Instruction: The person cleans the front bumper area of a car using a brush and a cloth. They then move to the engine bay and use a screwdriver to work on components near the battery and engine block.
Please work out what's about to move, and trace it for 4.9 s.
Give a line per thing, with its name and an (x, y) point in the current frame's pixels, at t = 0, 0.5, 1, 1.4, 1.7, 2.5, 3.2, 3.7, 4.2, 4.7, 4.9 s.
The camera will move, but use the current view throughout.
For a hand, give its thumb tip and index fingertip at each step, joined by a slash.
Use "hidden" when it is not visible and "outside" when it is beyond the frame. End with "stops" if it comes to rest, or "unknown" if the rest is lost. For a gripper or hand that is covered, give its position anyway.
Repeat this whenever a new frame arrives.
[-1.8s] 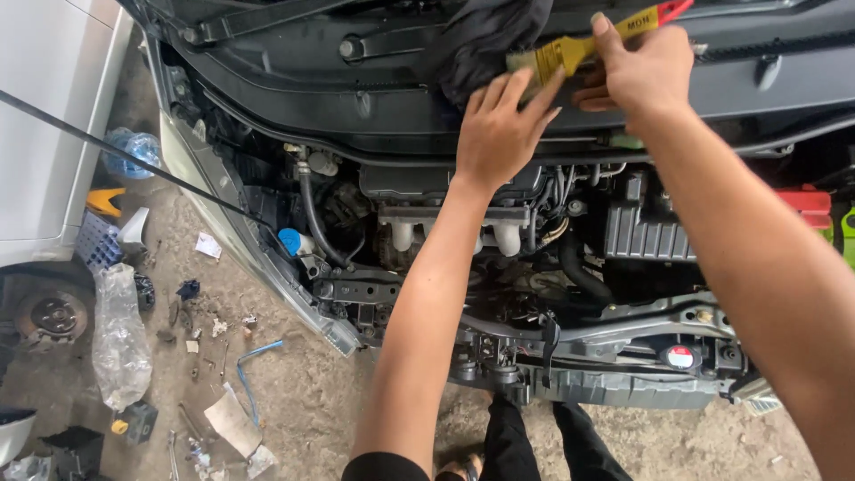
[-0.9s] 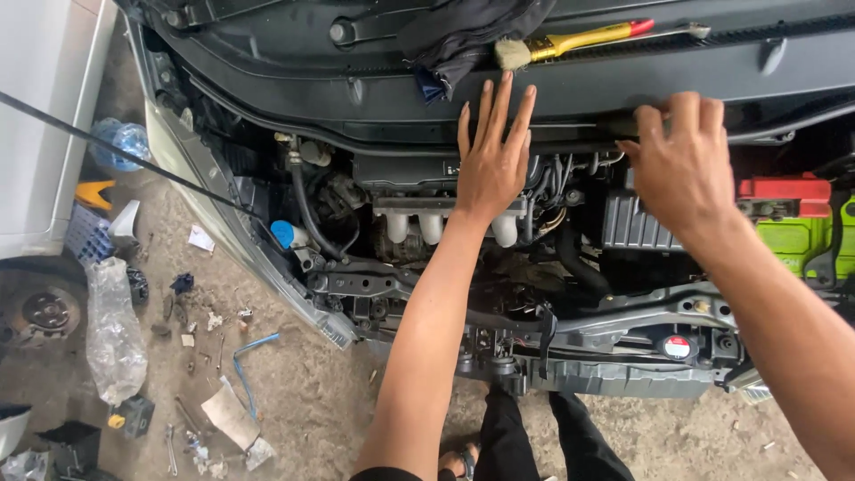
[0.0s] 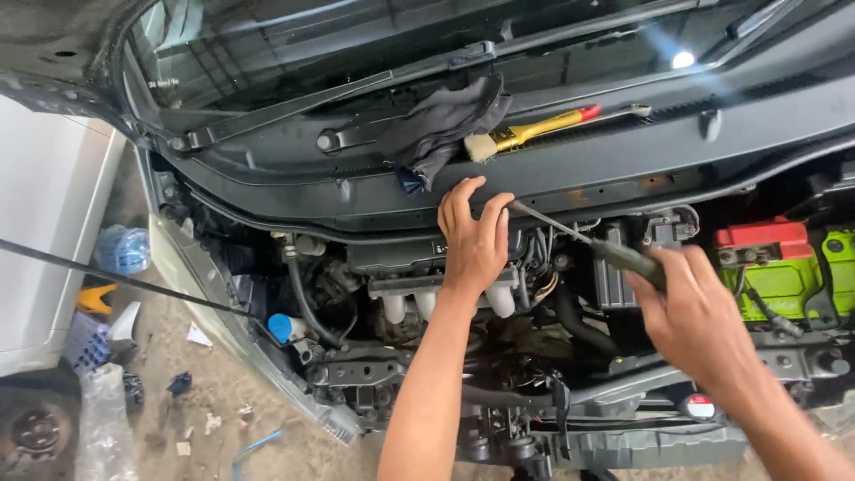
green-handled screwdriver: (604, 249) (612, 315) (591, 271) (573, 267) (568, 269) (580, 274) (564, 273) (566, 279) (576, 274) stops
left hand: (500, 212)/(509, 201) (525, 253)/(522, 240) (545, 250)/(541, 226) (540, 240)/(541, 229) (546, 239)/(544, 232) (543, 242)/(540, 233) (536, 239)/(540, 229) (539, 240)/(541, 229) stops
right hand: (628, 282)/(646, 256) (639, 343)/(647, 348) (590, 283)/(604, 288) (553, 291)/(580, 278) (564, 297)/(586, 289) (584, 291)/(606, 294) (559, 288)/(585, 303) (555, 290)/(586, 302) (570, 286)/(593, 290) (585, 291)/(603, 289) (588, 289)/(603, 291)

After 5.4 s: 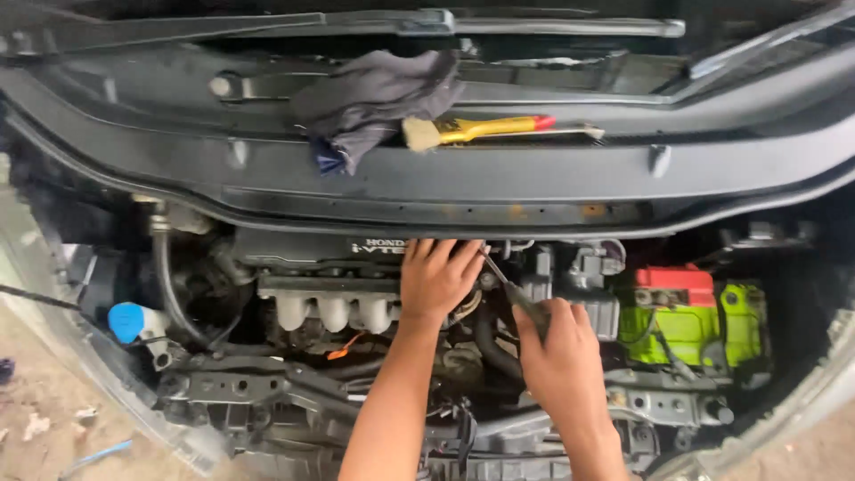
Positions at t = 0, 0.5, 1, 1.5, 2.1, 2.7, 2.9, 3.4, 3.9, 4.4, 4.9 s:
green-handled screwdriver: (512, 290) (515, 289) (516, 292) (500, 303) (499, 296) (502, 295) (498, 295) (499, 296) (502, 316) (533, 311) (525, 297)
left hand: (483, 244)/(480, 242) (480, 244)/(481, 240) (482, 248)/(478, 241) (484, 246)/(481, 243) (478, 246)/(481, 244) (479, 249)/(481, 244) (477, 249)/(482, 243) (465, 253)/(475, 242) (477, 254)/(478, 239) (485, 255)/(490, 240) (479, 262)/(485, 243)
right hand: (521, 311)/(539, 310) (521, 301)/(534, 311) (529, 310)/(536, 306) (500, 327)/(501, 341) (503, 319)/(511, 321) (502, 320)/(516, 320) (492, 316)/(517, 307) (497, 313)/(516, 312) (507, 341)/(511, 338) (522, 330)/(539, 323) (521, 310)/(530, 312)

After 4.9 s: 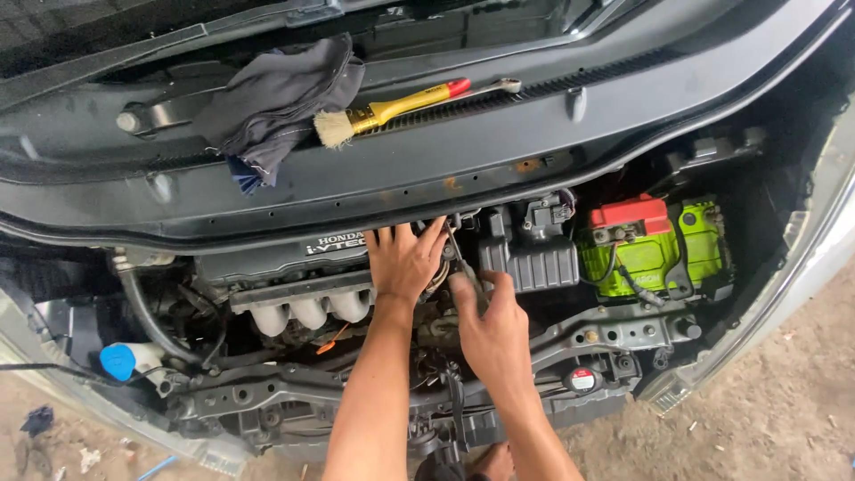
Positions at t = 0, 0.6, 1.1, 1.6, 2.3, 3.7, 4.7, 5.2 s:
green-handled screwdriver: (465, 270) (465, 268) (468, 269) (465, 270) (459, 268) (485, 282) (458, 277) (464, 272)
left hand: (437, 236)/(438, 217) (437, 235)/(437, 218) (441, 237)/(439, 219) (446, 237)/(442, 218) (446, 238)/(441, 218) (447, 240)/(448, 213) (456, 238)/(464, 213) (458, 237)/(462, 213)
right hand: (460, 285)/(475, 282) (472, 283)/(481, 283) (466, 291)/(499, 281) (475, 295)/(490, 301) (471, 287)/(485, 295) (482, 304)/(498, 296) (454, 294)/(468, 297) (482, 286)/(482, 290)

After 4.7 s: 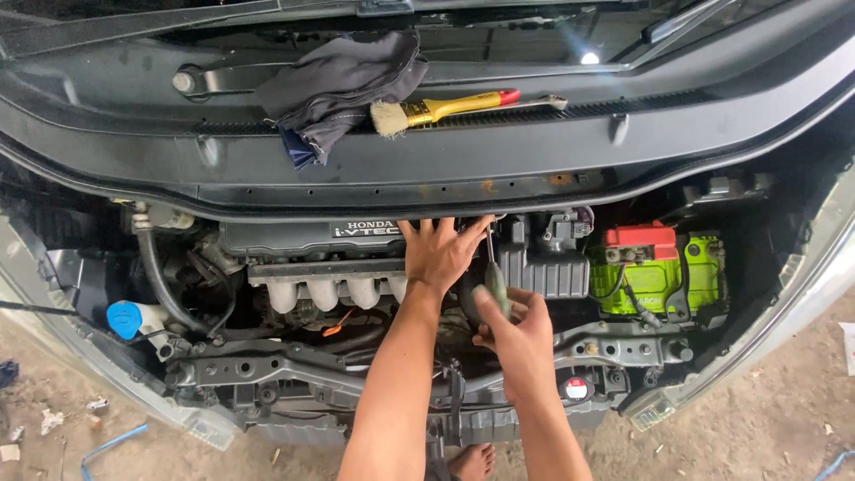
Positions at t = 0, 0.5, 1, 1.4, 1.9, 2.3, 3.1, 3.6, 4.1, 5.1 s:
green-handled screwdriver: (493, 273) (499, 269) (492, 268) (495, 265) (547, 288) (545, 263) (552, 262) (542, 258) stops
left hand: (482, 238)/(492, 214) (484, 237)/(491, 214) (474, 235)/(479, 221) (476, 237)/(479, 220) (483, 235)/(489, 211) (506, 224)/(521, 208) (488, 229)/(499, 224) (484, 234)/(498, 225) stops
right hand: (490, 288)/(498, 293) (516, 284)/(512, 288) (489, 281)/(500, 287) (487, 284)/(500, 287) (565, 308)/(538, 324) (546, 280)/(551, 286) (552, 283)/(566, 279) (548, 273)/(548, 281) (571, 262)/(551, 271) (551, 267)/(544, 269)

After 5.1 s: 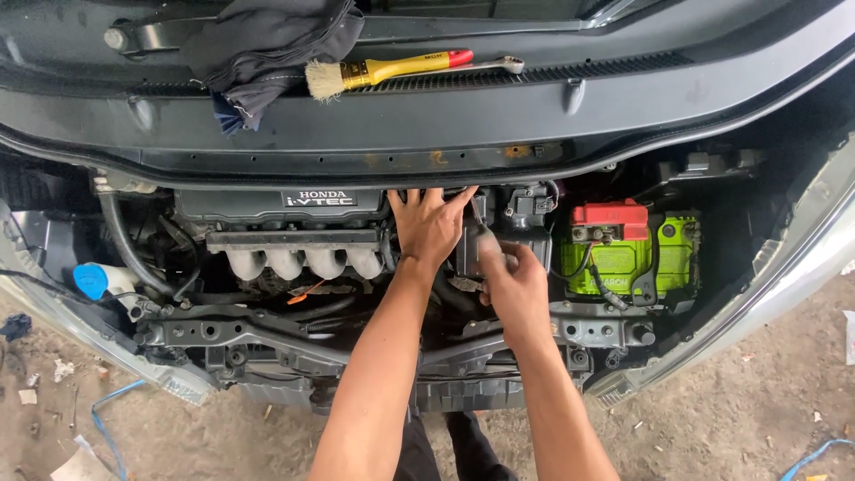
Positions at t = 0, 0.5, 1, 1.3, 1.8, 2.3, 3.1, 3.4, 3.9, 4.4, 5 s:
green-handled screwdriver: (485, 237) (496, 251) (556, 272) (558, 261) (559, 235) (564, 226) (559, 229) (571, 236) (559, 235) stops
left hand: (450, 209)/(466, 197) (453, 206)/(470, 191) (518, 219)/(516, 206) (519, 215)/(516, 209) (521, 214)/(517, 207) (520, 214)/(519, 208) (515, 215)/(519, 206) (521, 218)/(523, 206) (515, 214)/(516, 206) (523, 216)/(526, 193) (521, 215)/(524, 193)
right hand: (489, 245)/(490, 247) (503, 266)/(505, 265) (566, 292)/(567, 273) (548, 287)/(573, 269) (551, 243)/(577, 227) (556, 219)/(576, 219) (542, 227)/(573, 234) (570, 238)/(577, 234) (554, 249)/(583, 255) (556, 258)/(583, 257) (568, 233)/(588, 247)

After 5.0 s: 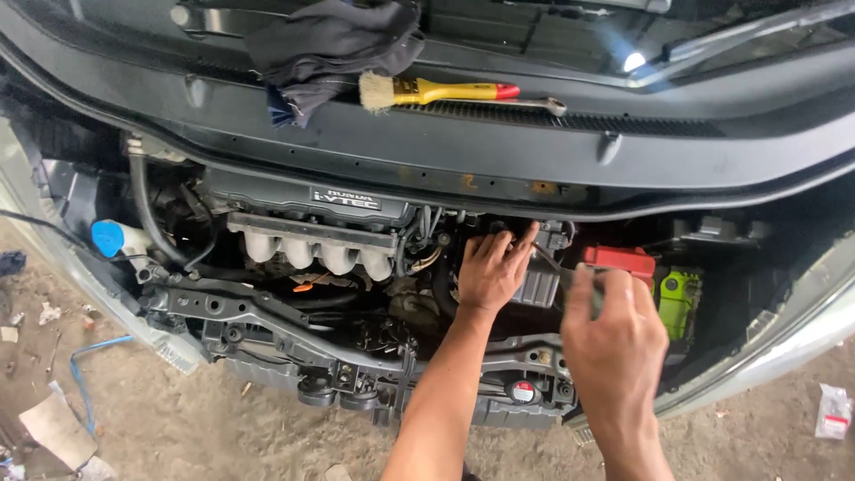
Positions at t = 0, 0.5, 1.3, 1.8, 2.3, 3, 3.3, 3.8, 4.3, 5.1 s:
green-handled screwdriver: (566, 275) (569, 273) (567, 287) (609, 273) (606, 254) (617, 231) (617, 239) (618, 239) (606, 244) (482, 253)
left hand: (530, 244)/(536, 224) (531, 242)/(537, 222) (531, 245)/(538, 222) (558, 236)/(550, 221) (551, 232)/(549, 220) (553, 227)/(551, 217) (555, 228)/(552, 218) (556, 227)/(552, 216) (553, 227)/(552, 215) (447, 243)/(430, 235)
right hand: (575, 274)/(591, 290) (577, 281)/(602, 285) (561, 307)/(592, 296) (614, 290)/(613, 265) (610, 256)/(615, 277) (610, 236)/(631, 230) (617, 247)/(643, 230) (620, 230)/(652, 238) (604, 256)/(618, 227) (481, 260)/(483, 248)

